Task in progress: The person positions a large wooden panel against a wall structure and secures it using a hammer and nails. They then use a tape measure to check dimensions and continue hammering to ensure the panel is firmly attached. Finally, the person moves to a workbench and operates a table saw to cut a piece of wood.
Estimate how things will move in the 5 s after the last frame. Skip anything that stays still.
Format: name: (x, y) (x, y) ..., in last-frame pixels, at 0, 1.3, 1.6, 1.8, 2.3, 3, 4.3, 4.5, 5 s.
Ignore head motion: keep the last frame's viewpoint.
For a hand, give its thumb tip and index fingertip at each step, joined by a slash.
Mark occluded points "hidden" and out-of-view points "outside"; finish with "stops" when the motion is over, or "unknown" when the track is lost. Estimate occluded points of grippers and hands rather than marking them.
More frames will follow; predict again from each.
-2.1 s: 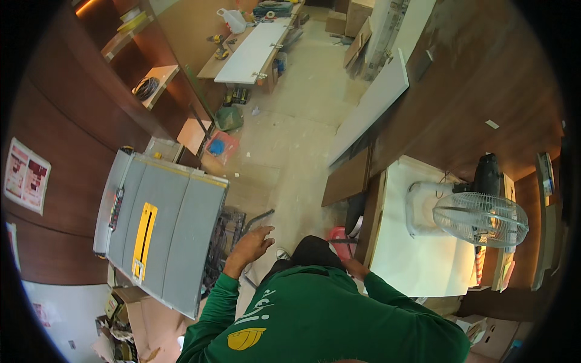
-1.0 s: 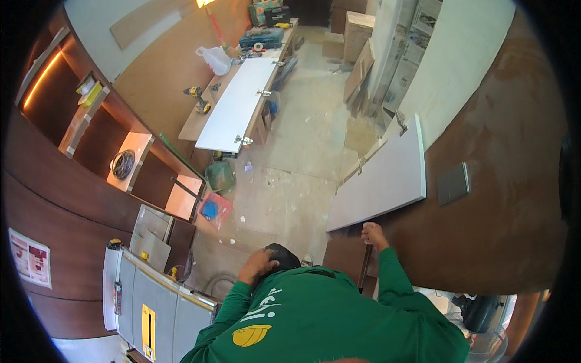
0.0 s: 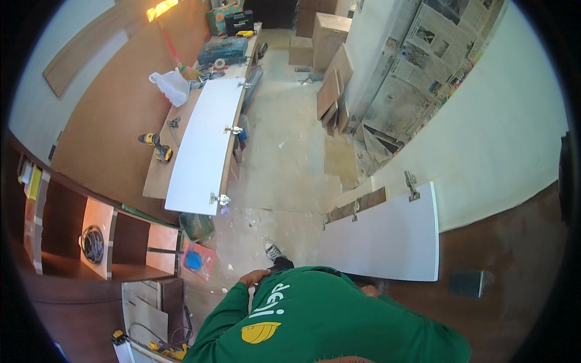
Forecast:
left hand: (270, 270)/(269, 275) (250, 198)/(251, 202) (257, 161)/(257, 163) (258, 157)/(259, 162) (246, 127)/(245, 130) (256, 90)/(253, 92) (257, 39)/(257, 43) (259, 36)/(259, 40) (265, 23)/(264, 26)
right hand: (354, 290)/(355, 292) (328, 167)/(328, 171) (333, 136)/(332, 141) (325, 149)/(325, 152) (321, 96)/(320, 100) (317, 89)/(318, 93) (324, 29)/(333, 32) stops

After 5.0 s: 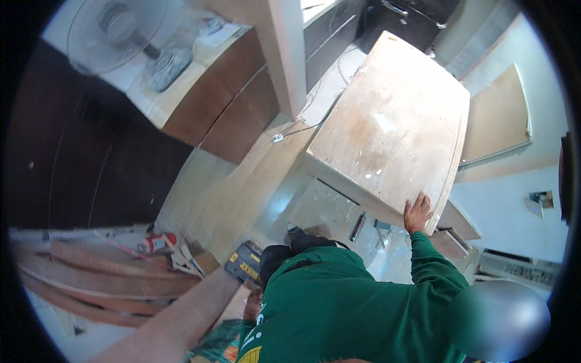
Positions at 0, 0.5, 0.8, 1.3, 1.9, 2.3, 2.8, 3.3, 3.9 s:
left hand: (256, 286)/(260, 287) (229, 195)/(228, 191) (229, 146)/(228, 142) (274, 103)/(277, 102) (311, 54)/(309, 51) (306, 60)/(300, 58) (305, 64)/(302, 68) (383, 29)/(381, 28) (395, 19)/(396, 14)
right hand: (408, 202)/(423, 192) (383, 161)/(401, 170) (371, 153)/(390, 165) (368, 153)/(388, 164) unknown

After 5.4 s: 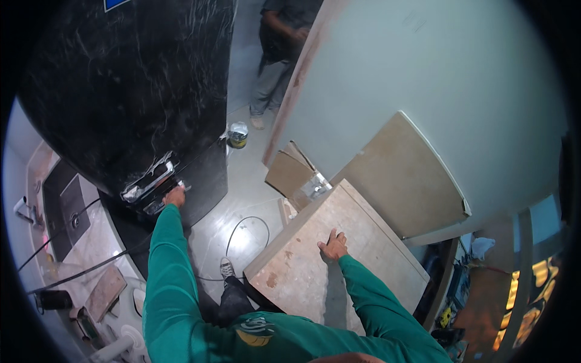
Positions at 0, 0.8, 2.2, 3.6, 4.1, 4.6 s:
black lower refrigerator door: (195, 184) (196, 188) (231, 196) (254, 188) stops
clear plastic freezer drawer: hidden hidden (178, 183) (186, 176) (183, 176) (189, 179)
left hand: (183, 187)/(181, 188) (203, 200)/(199, 202) (266, 233)/(254, 211) (149, 188)/(151, 176) (146, 174)/(150, 163) (174, 176)/(165, 179)
right hand: (318, 244)/(336, 231) (317, 244)/(335, 230) (321, 244)/(337, 232) (325, 229)/(341, 229) stops

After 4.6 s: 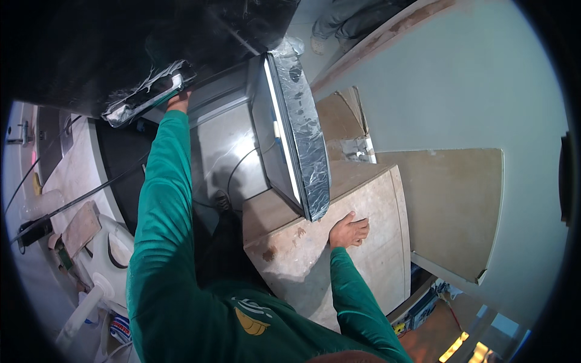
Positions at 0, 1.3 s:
clear plastic freezer drawer: (212, 91) (205, 103)
left hand: (194, 83)/(183, 85) (167, 124)/(185, 109)

